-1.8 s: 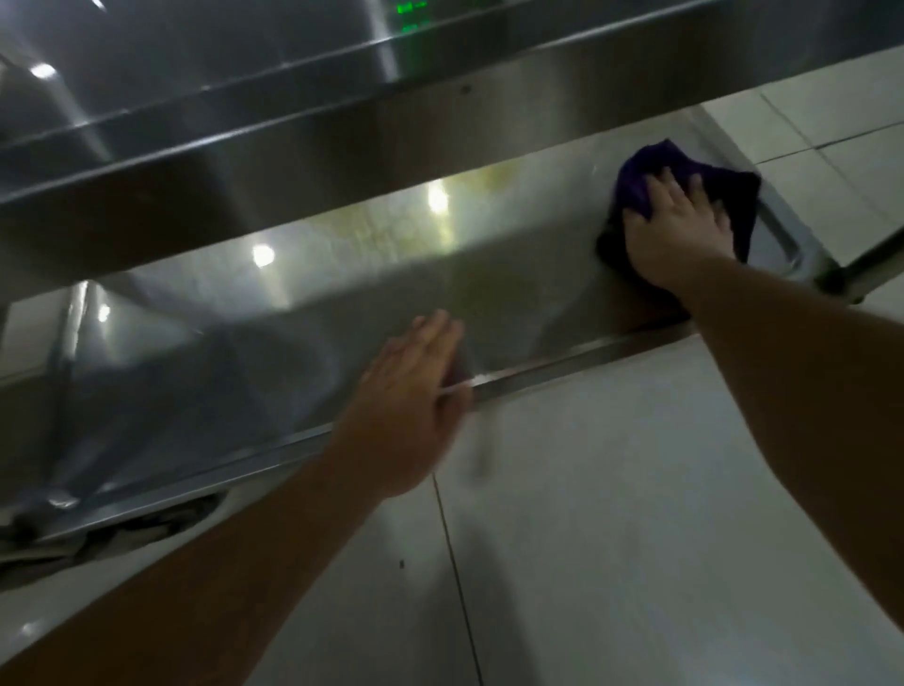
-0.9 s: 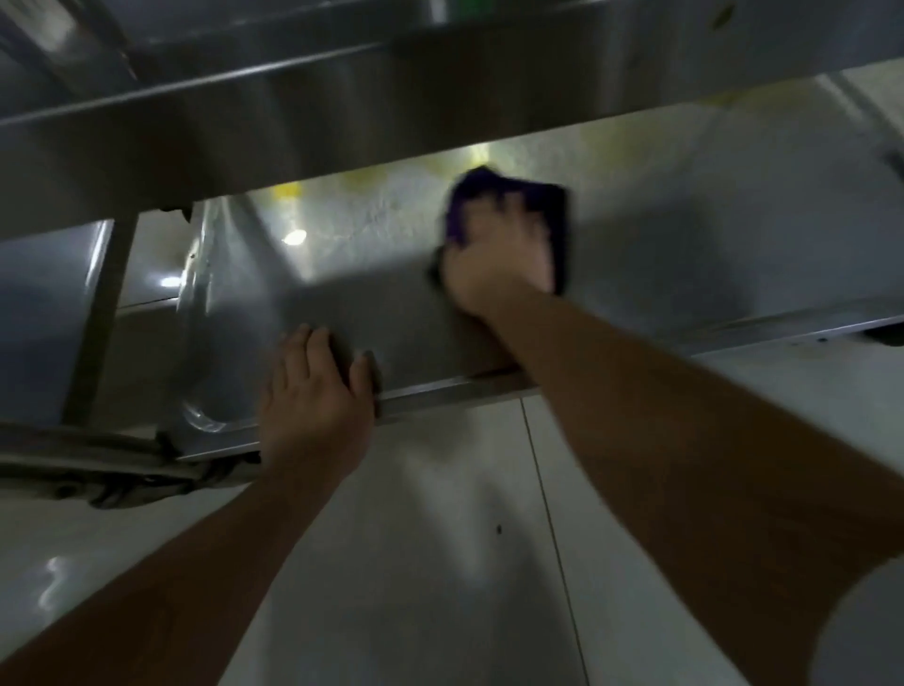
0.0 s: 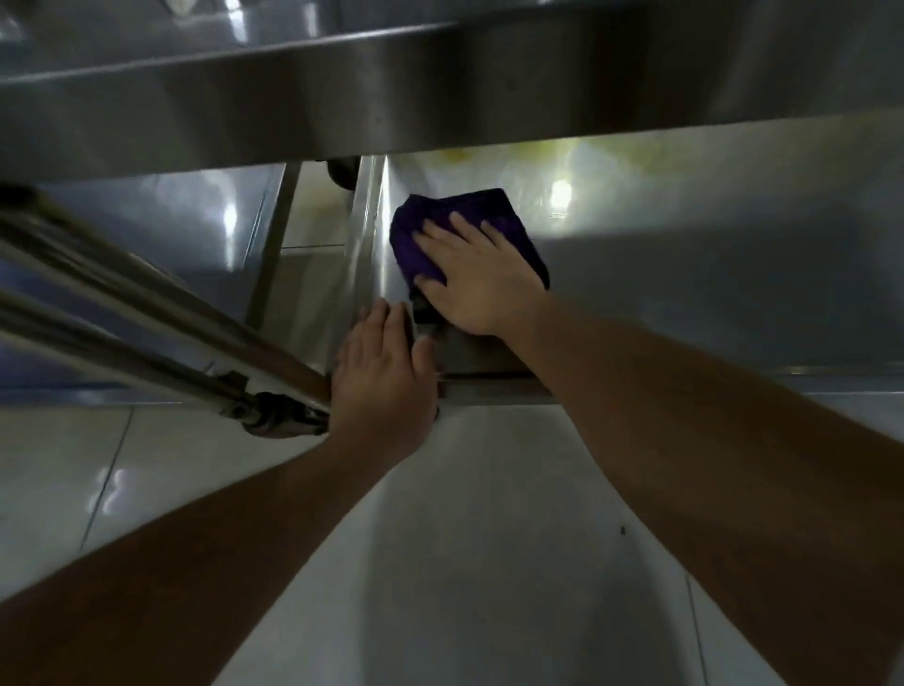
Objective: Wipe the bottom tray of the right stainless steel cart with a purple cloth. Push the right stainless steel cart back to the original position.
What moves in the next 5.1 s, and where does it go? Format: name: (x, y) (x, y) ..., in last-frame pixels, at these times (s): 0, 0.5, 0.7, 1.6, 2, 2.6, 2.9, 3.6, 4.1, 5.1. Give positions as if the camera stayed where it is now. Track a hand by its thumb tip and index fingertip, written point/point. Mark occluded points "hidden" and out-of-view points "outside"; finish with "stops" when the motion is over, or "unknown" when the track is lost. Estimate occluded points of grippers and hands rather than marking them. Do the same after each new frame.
purple cloth: (463, 252) (606, 335) (625, 349) hidden hidden hidden hidden hidden hidden hidden
left hand: (416, 336)/(395, 304) (437, 334)/(396, 304) (467, 343)/(435, 306) unknown
right hand: (421, 277)/(416, 233) (559, 400)/(552, 316) (602, 412)/(578, 346) unknown

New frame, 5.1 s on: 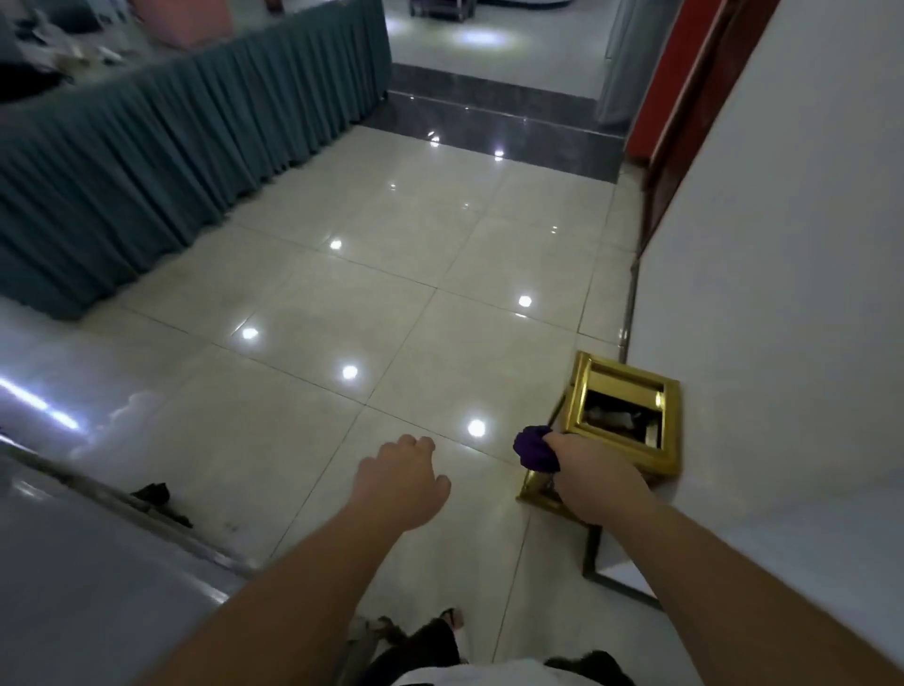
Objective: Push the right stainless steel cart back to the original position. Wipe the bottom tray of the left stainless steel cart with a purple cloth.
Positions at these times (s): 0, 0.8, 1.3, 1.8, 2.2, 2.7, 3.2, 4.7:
purple cloth: (537, 448) (292, 331) (183, 412) (179, 472) (238, 458) (281, 483) (278, 538) (348, 659)
left hand: (444, 471)/(429, 442) (267, 391)/(241, 402) (169, 459)/(154, 479) (209, 493)/(209, 522) (298, 468)/(316, 489) (332, 488)/(344, 508) (316, 540)/(320, 562) (361, 630)/(359, 633)
right hand: (567, 471)/(552, 460) (317, 314)/(308, 325) (195, 387)/(192, 401) (175, 438)/(173, 462) (224, 439)/(227, 456) (276, 465)/(279, 476) (276, 529)/(278, 532) (370, 646)/(366, 677)

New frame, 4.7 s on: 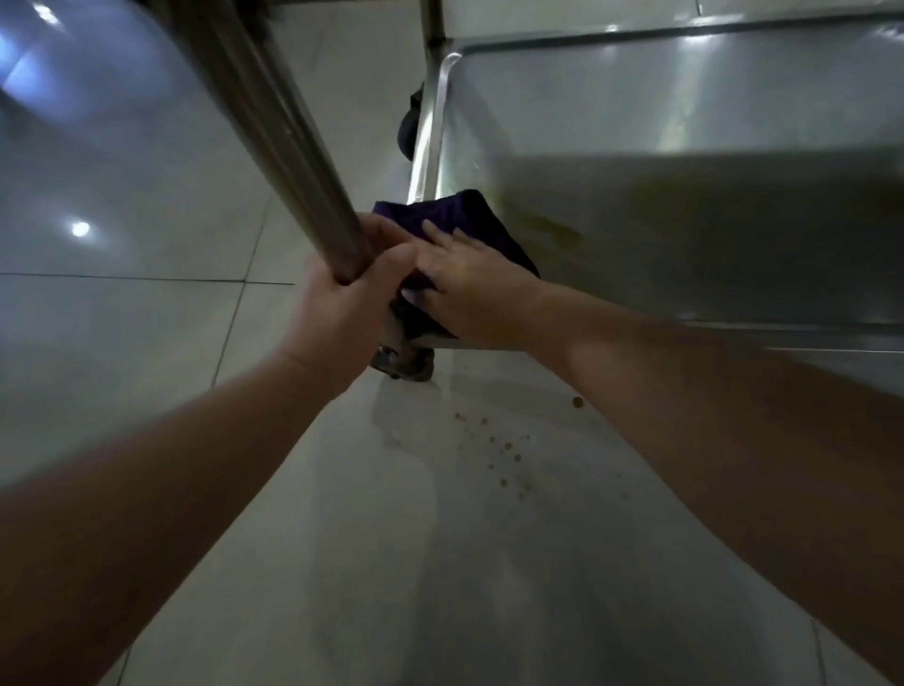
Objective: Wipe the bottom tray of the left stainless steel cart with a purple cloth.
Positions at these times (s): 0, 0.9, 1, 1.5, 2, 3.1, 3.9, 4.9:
purple cloth: (452, 248) (583, 172) (579, 134) (495, 182) (449, 198) (743, 299) outside outside
left hand: (412, 255)/(415, 250) (391, 277)/(381, 283) (394, 272)/(380, 284) (398, 274)/(384, 283) (395, 276)/(382, 289) (528, 422)/(509, 412) outside outside
right hand: (410, 286)/(392, 234) (545, 200)/(546, 151) (525, 141)/(541, 107) (472, 213)/(457, 162) (396, 210)/(412, 161) (705, 357)/(679, 289) outside outside

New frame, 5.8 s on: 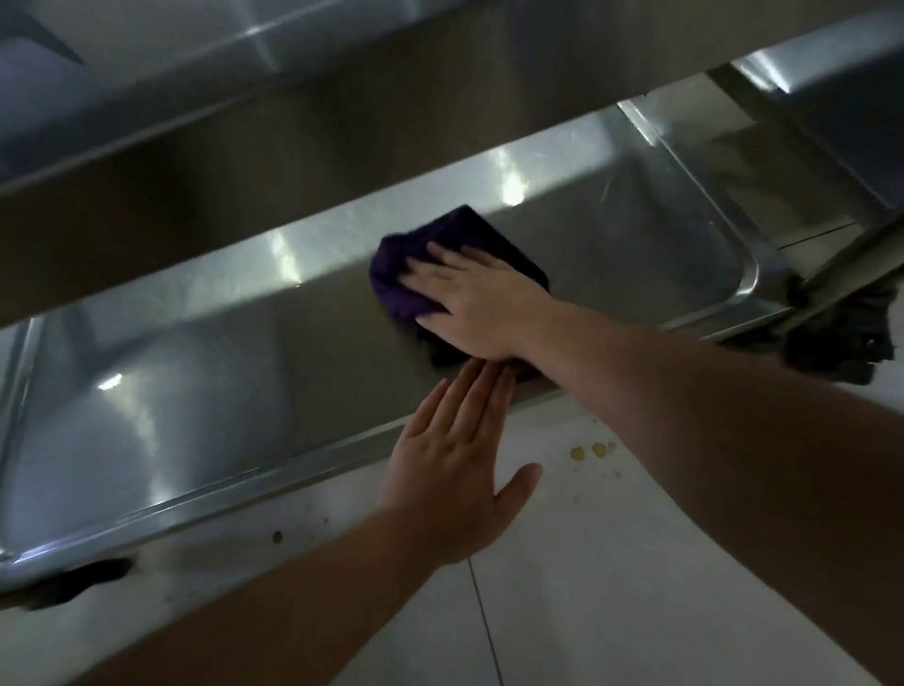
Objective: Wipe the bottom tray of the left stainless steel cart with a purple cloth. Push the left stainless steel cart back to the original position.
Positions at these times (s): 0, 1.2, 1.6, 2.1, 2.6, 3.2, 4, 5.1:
purple cloth: (455, 279) (315, 315) (537, 241) (211, 370) (270, 307) (424, 333) (220, 546) hidden
left hand: (537, 457)/(500, 369) (190, 463)/(142, 428) (191, 462)/(141, 424) (193, 463)/(145, 418) (82, 498)/(49, 455) (79, 502)/(46, 458) (133, 541)/(125, 482) unknown
right hand: (418, 312)/(400, 269) (263, 345)/(272, 295) (488, 251)/(513, 223) (168, 416)/(162, 368) (213, 323)/(245, 279) (362, 335)/(408, 294) (222, 587)/(183, 583) unknown

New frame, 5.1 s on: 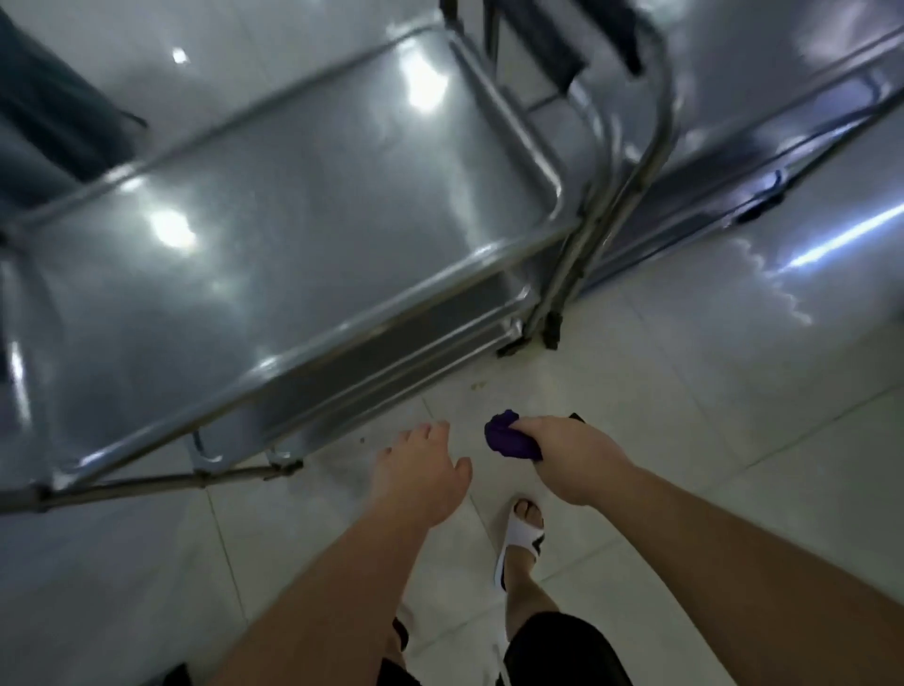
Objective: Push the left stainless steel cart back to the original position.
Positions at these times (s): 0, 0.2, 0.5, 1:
purple cloth: (513, 436) (571, 390) (622, 286) outside
left hand: (464, 452)/(444, 420) (506, 400)/(476, 363) (528, 292)/(491, 263) (491, 112)/(458, 97)
right hand: (542, 456)/(507, 435) (596, 410)/(559, 392) (629, 306)/(605, 286) outside

